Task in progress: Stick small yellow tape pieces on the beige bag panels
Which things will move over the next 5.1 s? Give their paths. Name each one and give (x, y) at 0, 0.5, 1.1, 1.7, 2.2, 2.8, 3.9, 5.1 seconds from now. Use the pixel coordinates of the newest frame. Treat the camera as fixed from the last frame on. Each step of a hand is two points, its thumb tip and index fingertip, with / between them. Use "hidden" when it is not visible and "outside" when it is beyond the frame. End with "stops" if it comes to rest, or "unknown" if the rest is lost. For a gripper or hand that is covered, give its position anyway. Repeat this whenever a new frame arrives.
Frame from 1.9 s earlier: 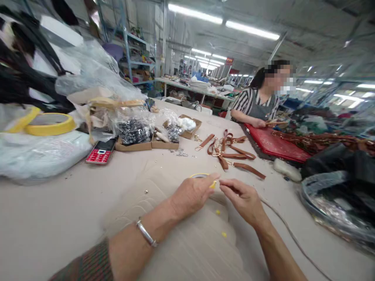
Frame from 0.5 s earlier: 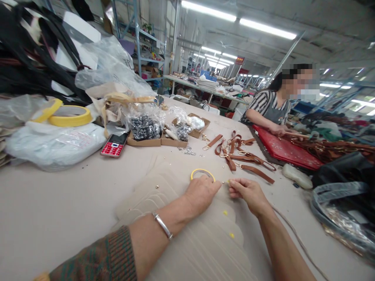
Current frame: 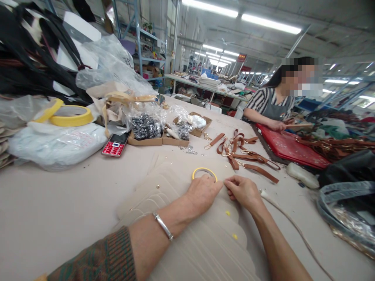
thin yellow tape roll: (204, 175) (204, 175) (213, 177) (212, 174) (207, 172) (207, 173) (214, 177) (205, 174)
left hand: (215, 189)/(216, 191) (217, 186)/(217, 188) (222, 187)/(229, 176) (225, 186)/(224, 190) (214, 185)/(216, 188) (216, 188)/(217, 191) (223, 190)/(229, 176) (217, 187)/(217, 189)
right hand: (224, 182)/(225, 181) (226, 182)/(223, 184) (230, 187)/(224, 184) (228, 184)/(228, 190) (236, 188)/(239, 193) (234, 190)/(235, 186) (233, 187)/(228, 182) (235, 177)/(235, 181)

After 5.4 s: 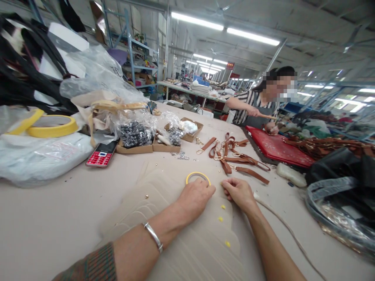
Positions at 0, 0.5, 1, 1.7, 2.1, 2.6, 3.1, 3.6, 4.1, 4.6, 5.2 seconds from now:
left hand: (209, 194)/(210, 195) (208, 192)/(209, 194) (211, 193)/(210, 194) (205, 185)/(209, 185) (215, 189)/(224, 181) (213, 188)/(214, 188) (211, 190)/(211, 192) (207, 191)/(210, 194) (208, 190)/(210, 192) (215, 189)/(223, 181) (214, 190)/(218, 185)
right hand: (222, 182)/(223, 186) (226, 180)/(227, 183) (226, 181)/(224, 177) (227, 200)/(224, 200) (222, 188)/(215, 181) (220, 189)/(216, 191) (229, 187)/(230, 190) (224, 188)/(227, 191) (226, 190)/(225, 192) (230, 188)/(228, 192) (221, 189)/(217, 190)

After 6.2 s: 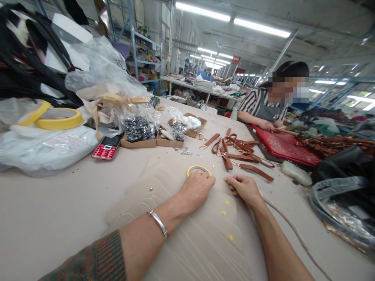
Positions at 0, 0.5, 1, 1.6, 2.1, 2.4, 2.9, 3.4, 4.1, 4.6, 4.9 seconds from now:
thin yellow tape roll: (199, 172) (197, 171) (197, 169) (191, 166) (193, 167) (190, 167) (196, 169) (203, 174) (201, 171) (198, 173) (198, 172)
small yellow tape piece: (226, 180) (225, 181) (235, 183) (235, 183) hidden hidden hidden hidden hidden hidden hidden
left hand: (208, 185)/(210, 186) (207, 183)/(209, 185) (209, 179)/(211, 181) (199, 176)/(204, 175) (201, 178)/(204, 178) (200, 177)/(203, 177) (206, 178)/(208, 180) (213, 184)/(219, 171) (214, 179)/(213, 183) (206, 185)/(209, 187) (205, 185)/(209, 187)
right hand: (226, 178)/(227, 182) (229, 177)/(228, 180) (230, 178)/(227, 174) (225, 185)/(223, 183) (218, 174)/(219, 164) (212, 173)/(216, 164) (226, 175)/(226, 169) (219, 183)/(215, 179) (219, 179)/(218, 184) (220, 185)/(224, 191) (219, 186)/(221, 192)

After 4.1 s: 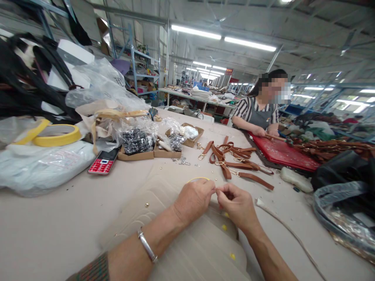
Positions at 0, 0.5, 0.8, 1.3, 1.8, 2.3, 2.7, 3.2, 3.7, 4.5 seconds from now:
left hand: (213, 191)/(212, 196) (205, 198)/(208, 199) (204, 197)/(209, 199) (208, 196)/(209, 199) (213, 193)/(218, 194) (213, 196)/(219, 178) (211, 192)/(213, 194) (203, 191)/(206, 193) stops
right hand: (218, 191)/(217, 196) (220, 196)/(224, 203) (218, 198)/(221, 204) (219, 199)/(221, 204) (219, 200)/(224, 212) (219, 193)/(213, 192) (219, 193)/(215, 194) (222, 180)/(222, 184) (216, 184)/(217, 187) (219, 181)/(217, 182)

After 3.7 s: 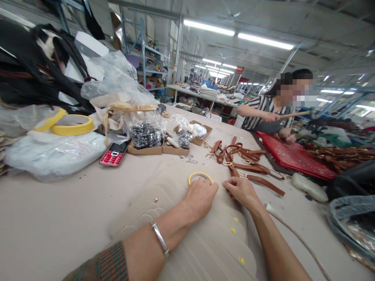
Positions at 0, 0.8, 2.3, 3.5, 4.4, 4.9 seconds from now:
thin yellow tape roll: (200, 180) (200, 179) (211, 178) (206, 173) (198, 179) (200, 178)
left hand: (209, 192)/(213, 194) (210, 191)/(213, 193) (218, 182)/(223, 177) (217, 182)/(217, 185) (207, 189)/(211, 193) (211, 188)/(216, 190)

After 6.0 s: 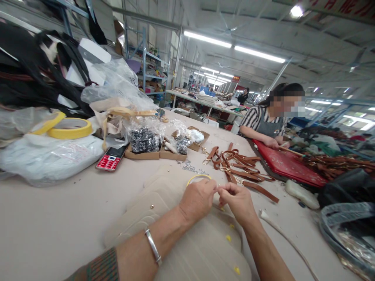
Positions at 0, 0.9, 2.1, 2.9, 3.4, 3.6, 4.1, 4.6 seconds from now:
thin yellow tape roll: (200, 181) (196, 185) (201, 185) (135, 197) (71, 209) stops
fanned stack of beige bag panels: (187, 247) (187, 247) (187, 247) (187, 247) outside (179, 272) outside hidden
left hand: (213, 190)/(214, 195) (210, 194)/(211, 196) (212, 196)/(215, 198) (117, 175)/(127, 162) unknown
right hand: (218, 190)/(219, 194) (219, 185)/(220, 184) (220, 183)/(217, 187) (199, 178)/(201, 174) (193, 177)/(199, 181) (190, 181)/(197, 186) (182, 219)/(193, 230) unknown

